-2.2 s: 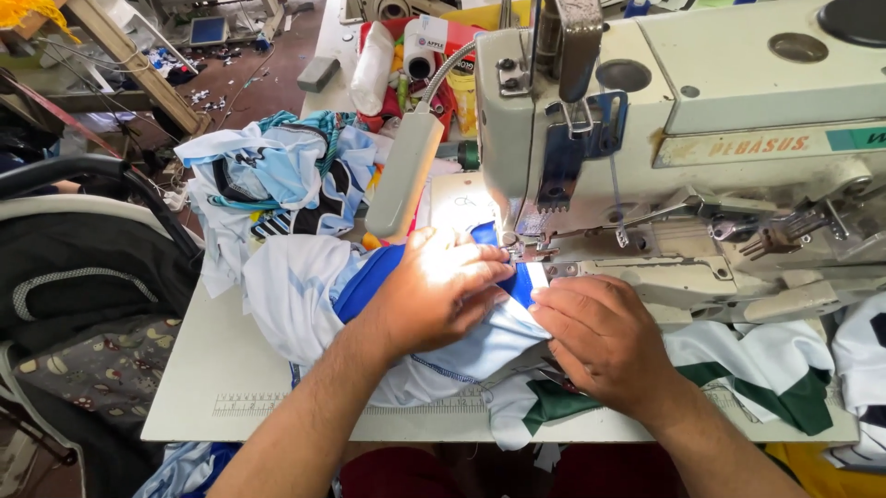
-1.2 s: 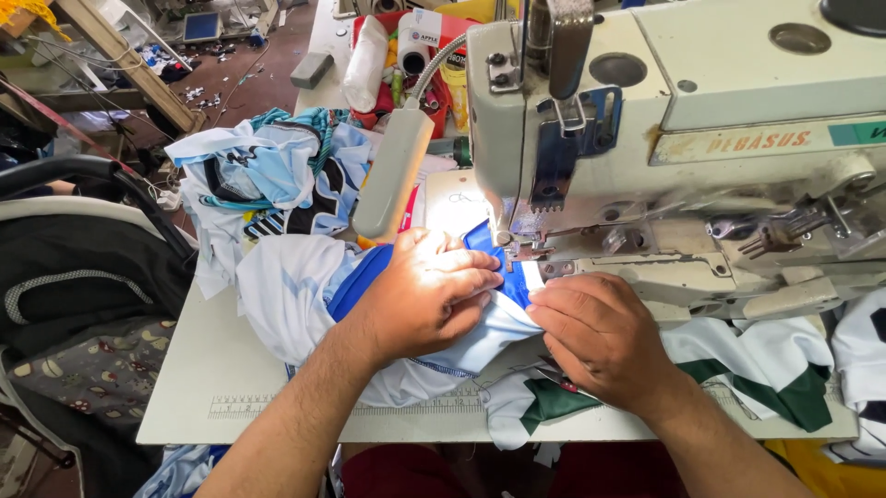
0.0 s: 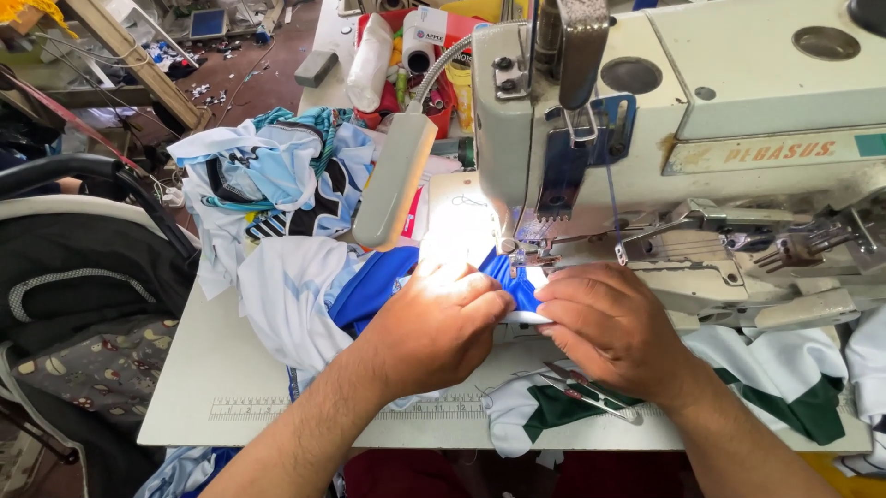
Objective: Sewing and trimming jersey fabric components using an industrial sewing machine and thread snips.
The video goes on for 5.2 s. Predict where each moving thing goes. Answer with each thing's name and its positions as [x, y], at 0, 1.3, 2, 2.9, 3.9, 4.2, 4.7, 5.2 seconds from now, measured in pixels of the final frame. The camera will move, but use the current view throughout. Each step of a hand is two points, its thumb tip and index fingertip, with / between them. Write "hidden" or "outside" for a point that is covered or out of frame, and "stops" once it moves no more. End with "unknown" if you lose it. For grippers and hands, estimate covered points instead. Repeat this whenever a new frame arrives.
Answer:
light blue and white jersey with royal blue collar: [349, 302] [349, 304] [336, 295] [329, 309] [335, 310] [323, 310] [315, 263] [329, 303]
left hand: [502, 326]/[506, 308] [492, 320]/[503, 295] [493, 310]/[500, 275] [487, 305]/[492, 281] [486, 299]/[497, 274] [480, 277]/[474, 269] [469, 173]/[453, 186] [417, 320]/[450, 271]
right hand: [547, 322]/[541, 314] [555, 319]/[555, 310] [528, 303]/[523, 293] [590, 310]/[597, 311] [571, 335]/[658, 231] [399, 408]/[434, 371] [550, 452]/[566, 380] [586, 403]/[585, 384]

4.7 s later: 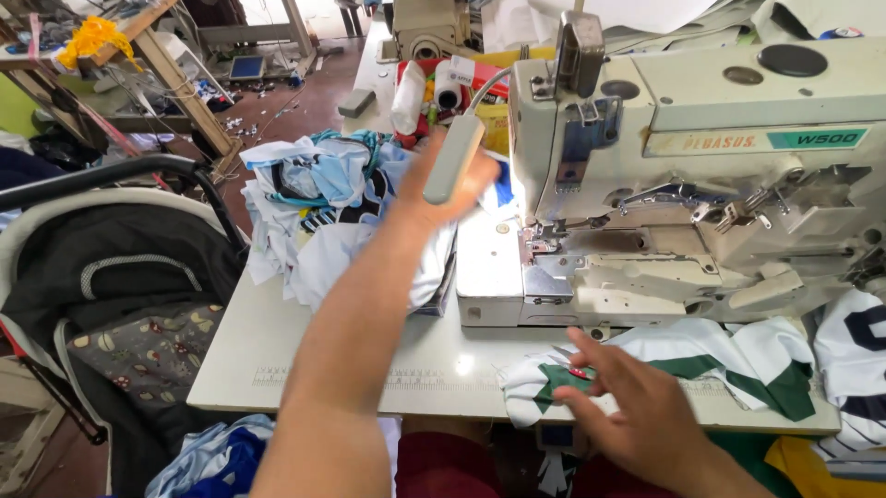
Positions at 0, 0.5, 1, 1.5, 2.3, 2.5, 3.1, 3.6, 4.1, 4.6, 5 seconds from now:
light blue and white jersey with royal blue collar: [363, 249] [379, 274] [373, 285] [367, 280] [389, 285] [393, 290] [384, 292] [390, 297] [387, 298] [390, 294] [383, 292]
metal thread snips with red grips: [584, 373] [580, 363] [587, 351] [511, 284] [562, 339] [555, 368] [445, 320] [449, 327] [478, 284] [454, 305] [439, 284]
left hand: [493, 181]/[480, 192] [448, 295]/[476, 256] [444, 243]/[437, 250] [452, 243]/[452, 244] [485, 349]/[474, 365] [528, 404]/[514, 355] [457, 330]/[464, 299] [453, 341]/[457, 313] [484, 296]/[492, 282] [462, 308]/[467, 280] [453, 292]/[441, 259]
right hand: [559, 406]/[573, 338] [589, 388]/[588, 372] [593, 356]/[585, 355] [524, 305]/[520, 274] [559, 359]/[563, 315] [553, 391]/[556, 343] [495, 348]/[515, 337] [515, 352]/[519, 329] [509, 345]/[505, 340] [515, 328]/[516, 286] [510, 340]/[506, 309]

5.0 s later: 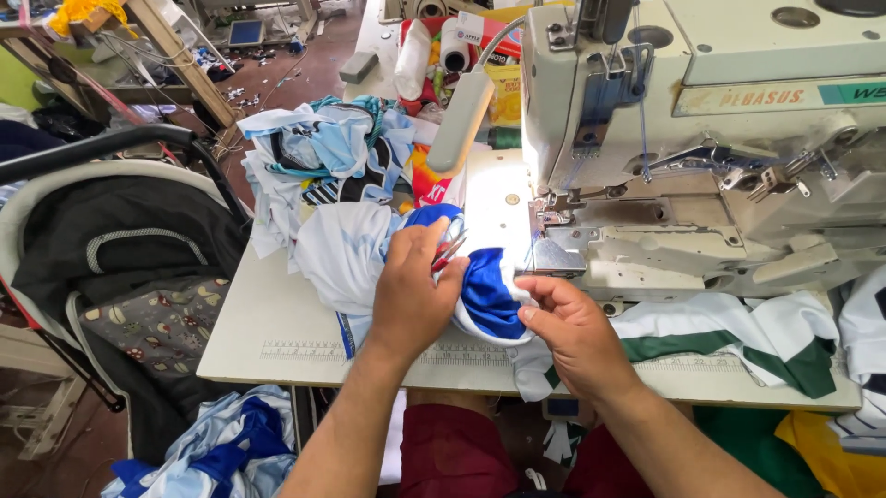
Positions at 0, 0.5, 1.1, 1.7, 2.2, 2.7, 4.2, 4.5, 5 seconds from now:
light blue and white jersey with royal blue collar: [388, 263] [394, 274] [393, 272] [397, 273] [393, 274] [397, 273] [399, 279] stops
metal thread snips with red grips: [446, 255] [445, 340] [493, 310] [475, 317] [461, 298] [454, 334] [466, 311] [485, 340] [464, 317]
left hand: [460, 263]/[448, 228] [466, 361]/[468, 316] [502, 317]/[498, 301] [493, 320]/[493, 286] [482, 309]/[485, 277] [480, 335]/[483, 299] [471, 337]/[462, 284] [487, 352]/[486, 320] [485, 339]/[476, 296]
right hand: [520, 313]/[515, 280] [527, 327]/[502, 317] [522, 335]/[510, 316] [532, 327]/[528, 306] [532, 347]/[527, 330] [537, 333]/[513, 298] [527, 335]/[506, 286] [533, 336]/[514, 284] [536, 337]/[519, 284]

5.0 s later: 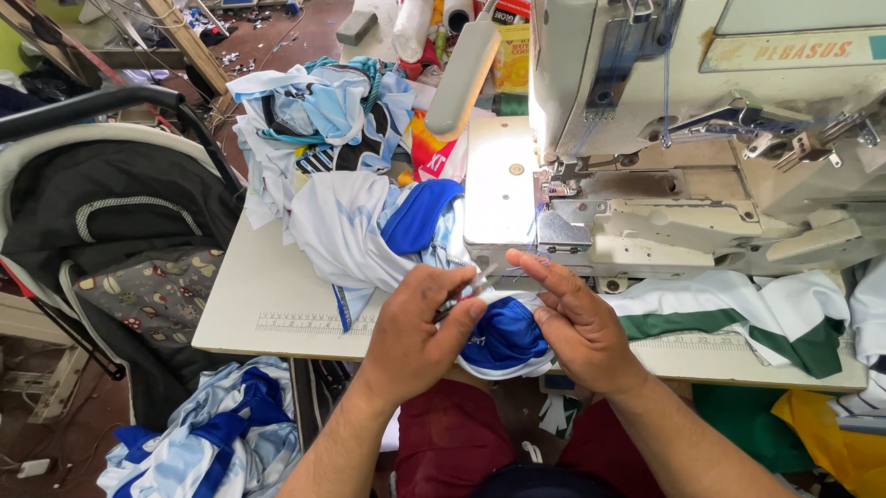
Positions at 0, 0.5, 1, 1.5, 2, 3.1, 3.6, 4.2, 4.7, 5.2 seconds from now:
metal thread snips with red grips: [465, 290] [466, 273] [500, 325] [500, 322] [497, 322] [516, 377] [478, 348] [455, 324] [453, 323] [475, 336]
left hand: [487, 313]/[478, 269] [477, 291]/[483, 269] [499, 336]/[497, 301] [500, 336]/[498, 303] [500, 338]/[498, 305] [508, 369]/[510, 356] [488, 340]/[497, 301] [463, 320]/[474, 298] [463, 318]/[476, 298] [507, 323]/[496, 293]
right hand: [540, 312]/[524, 257] [536, 299]/[526, 289] [543, 286]/[527, 281] [536, 289]/[524, 288] [529, 291]/[519, 293] [568, 294]/[556, 281] [561, 327]/[553, 309] [549, 317]/[547, 292] [546, 324]/[551, 281] [544, 335]/[553, 274]

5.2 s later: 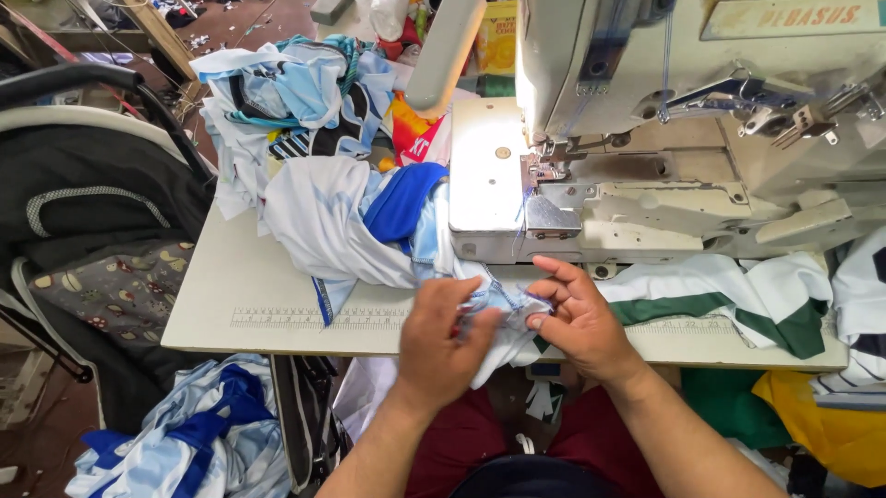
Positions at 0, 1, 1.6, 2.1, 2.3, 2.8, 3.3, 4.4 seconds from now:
light blue and white jersey with royal blue collar: [390, 242] [397, 245] [398, 246] [380, 258] [376, 260] [37, 280] [311, 273] [267, 213]
metal thread snips with red grips: [461, 325] [447, 316] [414, 322] [324, 283] [331, 288] outside [71, 124] hidden
left hand: [493, 311]/[482, 280] [473, 306]/[474, 311] [431, 301]/[426, 283] [347, 265]/[343, 229] [354, 267]/[340, 229] outside [150, 118]/[173, 138] outside
right hand: [531, 322]/[540, 260] [537, 319]/[534, 278] [546, 313]/[534, 295] [459, 493]/[445, 489] outside [462, 298]/[456, 254] [417, 454]/[385, 400] [416, 322]/[409, 318]

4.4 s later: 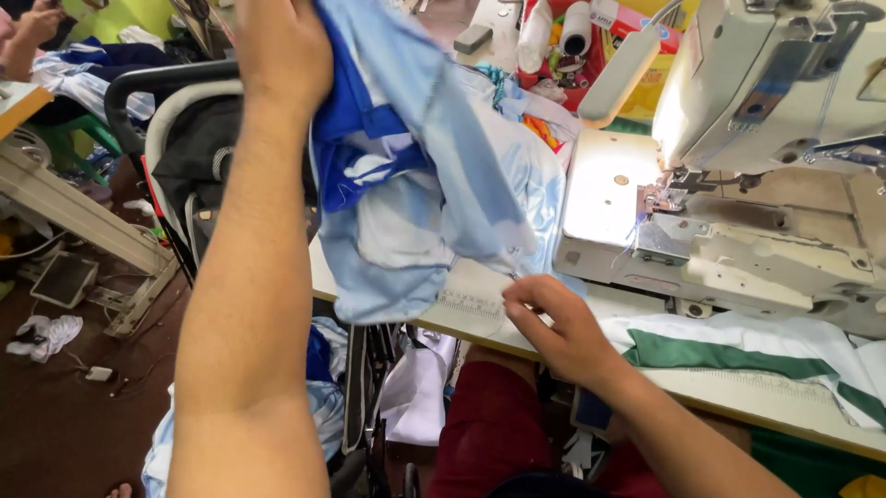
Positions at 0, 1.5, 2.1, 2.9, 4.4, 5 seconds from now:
light blue and white jersey with royal blue collar: [422, 187] [450, 233] [477, 217] [464, 234] [440, 229] [471, 240]
metal thread snips with red grips: hidden [642, 327] [725, 332] [739, 345] stops
left hand: [292, 24]/outside [592, 347]/[607, 310] [584, 316]/[585, 289] [521, 318]/[516, 309] [545, 247]/[545, 264] [391, 227]/[400, 224]
right hand: [515, 306]/[506, 303] [649, 342]/[630, 328] [740, 337]/[731, 321] [544, 336]/[544, 313] [549, 326]/[568, 281] [573, 391]/[589, 363]

